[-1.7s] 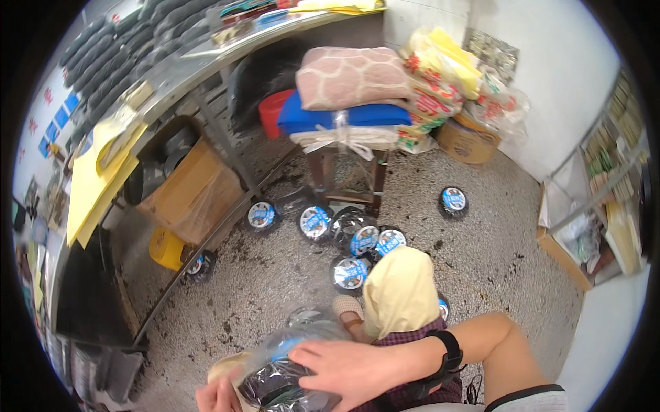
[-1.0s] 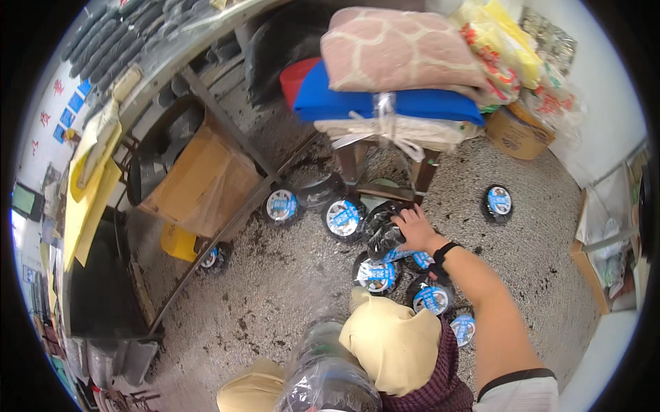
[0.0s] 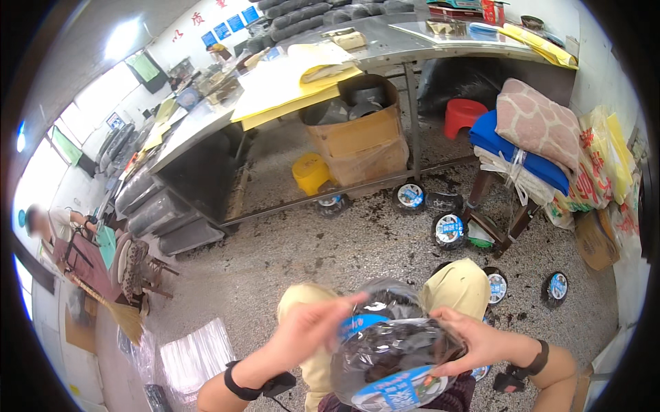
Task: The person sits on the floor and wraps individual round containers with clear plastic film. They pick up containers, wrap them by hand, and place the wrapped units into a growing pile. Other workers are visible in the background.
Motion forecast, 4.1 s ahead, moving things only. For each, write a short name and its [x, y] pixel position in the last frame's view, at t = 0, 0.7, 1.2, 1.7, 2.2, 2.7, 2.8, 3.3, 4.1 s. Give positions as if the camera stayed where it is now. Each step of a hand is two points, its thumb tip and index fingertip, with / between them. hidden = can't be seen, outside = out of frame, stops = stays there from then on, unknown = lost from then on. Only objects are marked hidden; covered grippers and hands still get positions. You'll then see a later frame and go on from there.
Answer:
long clear plastic bag of seaweed packs: [379, 324] [372, 316] [402, 326] [372, 330] [375, 332] [353, 327] [359, 329] [362, 335] [361, 345]
pair of round seaweed packs: [394, 355] [347, 342] [370, 352] [300, 374] [334, 361] [299, 346] [301, 357] [281, 349] [291, 362]
left hand: [343, 306]/[361, 292] [298, 306]/[320, 293] [390, 351]/[408, 340] [270, 332]/[302, 290] [380, 351]/[380, 313] [368, 346]/[376, 341] [351, 355]/[362, 348] [308, 334]/[299, 330] [336, 349]/[335, 335]
right hand: [435, 369]/[425, 325] [446, 360]/[446, 347] [409, 369]/[423, 303] [441, 261]/[416, 269] [359, 330]/[342, 315] [359, 330]/[363, 315] [363, 329]/[372, 317] [324, 338]/[305, 306] [327, 345]/[332, 335]

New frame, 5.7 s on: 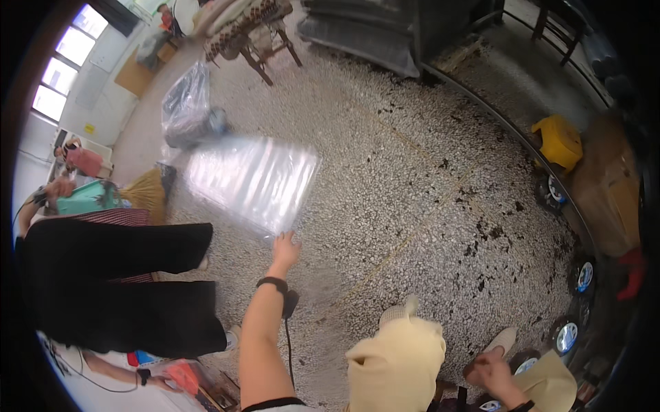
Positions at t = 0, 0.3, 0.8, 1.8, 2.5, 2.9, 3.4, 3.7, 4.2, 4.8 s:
long clear plastic bag: [256, 183] [258, 174] [290, 186] [544, 402] [550, 399] outside [549, 405] [511, 290] [494, 285] [520, 318]
round seaweed pack: [581, 310] [581, 310] [581, 310] [581, 310] [581, 310] [581, 310] [581, 310] [581, 310] [581, 310] [515, 311]
round seaweed pack: [560, 361] [560, 361] [560, 361] [560, 361] [560, 361] [560, 361] [560, 361] [560, 361] [560, 361] [526, 309]
left hand: [300, 244]/[291, 230] [303, 225]/[290, 214] [345, 223]/[344, 226] outside [539, 397]/[545, 399] outside [572, 365]/[572, 356] [587, 268]/[569, 243] [542, 294]/[531, 298] [541, 330]/[536, 327]
right hand: [480, 365]/[482, 358] [471, 370]/[472, 367] [476, 355]/[474, 354] outside outside outside unknown

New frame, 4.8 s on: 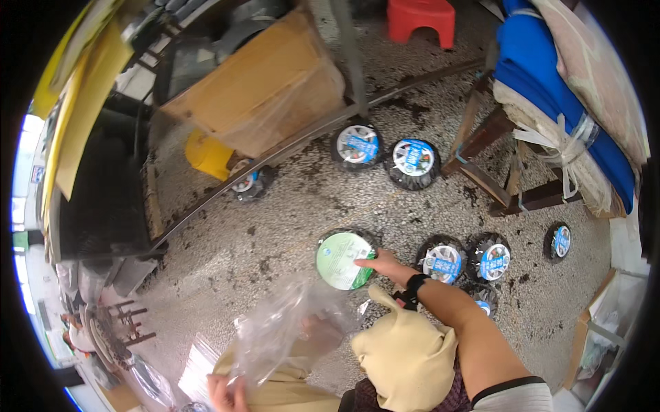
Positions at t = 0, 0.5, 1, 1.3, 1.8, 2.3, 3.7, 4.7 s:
long clear plastic bag: [284, 335] [270, 336] [389, 393] [375, 385] [332, 344] [368, 368] [374, 349] [396, 383]
round seaweed pack: [349, 266] [255, 377] [363, 327] [370, 316] [381, 299] [411, 308] [412, 299] hidden
round seaweed pack: [345, 259] [246, 312] [369, 309] hidden hidden hidden hidden hidden
round seaweed pack: [489, 257] [489, 257] [489, 257] [489, 257] [481, 251] [442, 247] [376, 345] [392, 366]
round seaweed pack: [441, 261] [441, 261] [441, 261] [441, 261] [441, 261] [434, 242] hidden hidden
round seaweed pack: [481, 301] [481, 301] [481, 301] [481, 301] [481, 301] hidden [454, 323] [550, 329]
round seaweed pack: [482, 349] [482, 349] [482, 349] [482, 349] [482, 349] [482, 349] [482, 349] [577, 304]
left hand: [235, 379]/[236, 378] [209, 319]/[238, 299] outside [334, 365]/[346, 355] [269, 346]/[270, 340] [303, 344]/[323, 341] [291, 351]/[324, 340] [332, 393]/[354, 368]
right hand: [360, 261]/[371, 252] [336, 340]/[325, 309] [361, 293]/[362, 282] [388, 407]/[371, 398] [492, 256]/[485, 261] [454, 261]/[469, 229] [457, 320]/[465, 309] [541, 348]/[549, 325]

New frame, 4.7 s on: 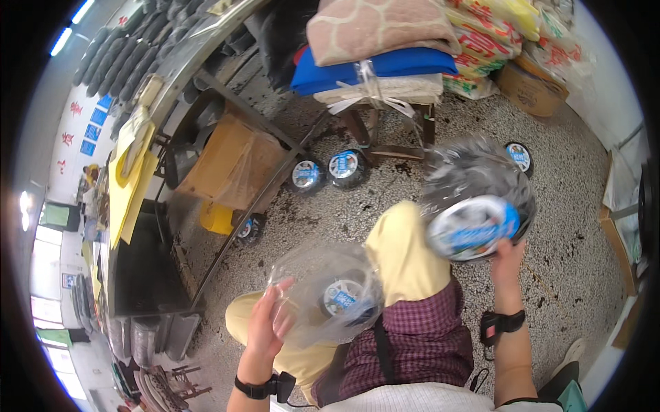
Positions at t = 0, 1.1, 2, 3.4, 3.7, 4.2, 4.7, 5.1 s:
long clear plastic bag: [325, 294] [268, 284] [295, 272] stops
round seaweed pack: [345, 301] [298, 271] hidden hidden hidden hidden hidden hidden
round seaweed pack: [480, 216] [306, 211] [297, 336] [276, 329] [281, 325] [306, 309] [296, 312] [309, 311]
round seaweed pack: [466, 173] [284, 188] hidden hidden hidden [350, 353] stops
left hand: [265, 288]/[288, 282] [252, 269]/[277, 260] [308, 308]/[297, 300] [324, 327]/[308, 306] [321, 322]/[308, 300] [331, 294]/[321, 265] [332, 306]/[337, 290] [344, 331]/[352, 313]
right hand: [492, 240]/[497, 220] [370, 240]/[371, 181] [393, 389]/[381, 369] [372, 393]/[354, 373] [384, 364]/[391, 353] [379, 352]/[396, 297] [390, 340]/[394, 297] [404, 338]/[408, 322]

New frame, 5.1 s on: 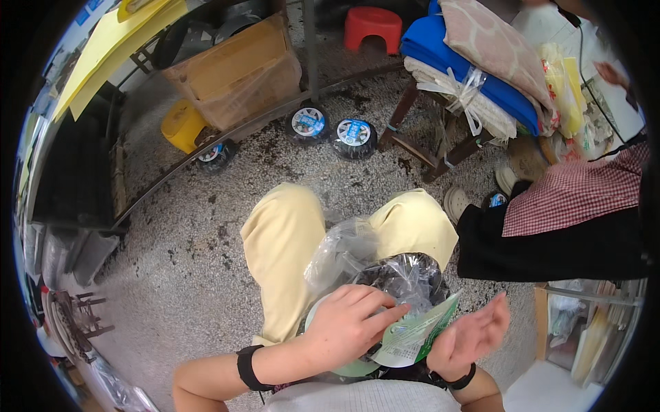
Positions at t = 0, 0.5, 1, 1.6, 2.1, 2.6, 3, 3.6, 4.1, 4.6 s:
long clear plastic bag: [340, 252] [340, 252] [340, 252] [340, 252] [340, 252] [340, 252] [331, 264] [335, 269] [347, 305] [294, 292]
round seaweed pack: [407, 307] [399, 304] [402, 305] [403, 306] [394, 308] [351, 333] [412, 318] [485, 223] [448, 144] [293, 287]
round seaweed pack: [345, 355] [345, 355] [345, 355] [345, 355] [345, 355] [355, 352] [363, 350] [450, 219] [342, 149] [294, 264]
left hand: [379, 326]/[406, 308] [377, 341]/[387, 324] [391, 342]/[387, 337] [367, 309]/[370, 259] [365, 289]/[364, 260] [297, 302]/[267, 269] [322, 253]/[305, 239] [320, 246]/[299, 245] [297, 230]/[322, 258] [225, 241]/[252, 235]
right hand: [445, 338]/[470, 325] [376, 359]/[391, 311] [383, 366]/[405, 314] [369, 356]/[376, 314] [395, 367]/[402, 331] [401, 339]/[380, 335] [466, 321]/[428, 308] [531, 258]/[507, 230] [460, 208]/[409, 176] [322, 304]/[317, 272]

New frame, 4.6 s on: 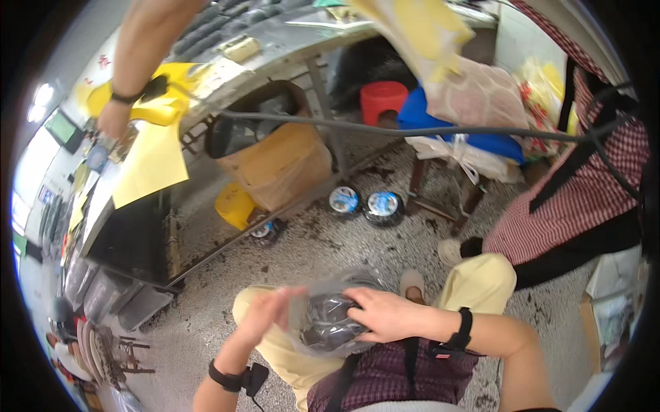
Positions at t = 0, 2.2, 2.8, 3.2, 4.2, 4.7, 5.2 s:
long clear plastic bag: [332, 314] [315, 284] [314, 287] [303, 276] [322, 314] [297, 324] [288, 314]
round seaweed pack: hidden [308, 269] [303, 268] [288, 253] hidden hidden hidden
round seaweed pack: [383, 207] [356, 207] [338, 214] [363, 238] [331, 300] [317, 318] [275, 318]
round seaweed pack: [344, 201] hidden [344, 203] [356, 211] [319, 314] hidden hidden
round seaweed pack: [525, 247] [525, 247] [525, 247] [525, 247] [525, 247] [525, 247] [426, 302]
left hand: [284, 286]/[304, 284] [311, 345]/[314, 346] [323, 337]/[320, 342] [301, 297]/[313, 300] [331, 340]/[339, 317] [205, 290]/[232, 271] [291, 327]/[293, 325]
right hand: [358, 337]/[354, 312] [360, 210]/[363, 214] [345, 208]/[348, 211] [370, 222]/[377, 212] [375, 285]/[357, 288] [386, 386]/[382, 373] [425, 287]/[436, 289]

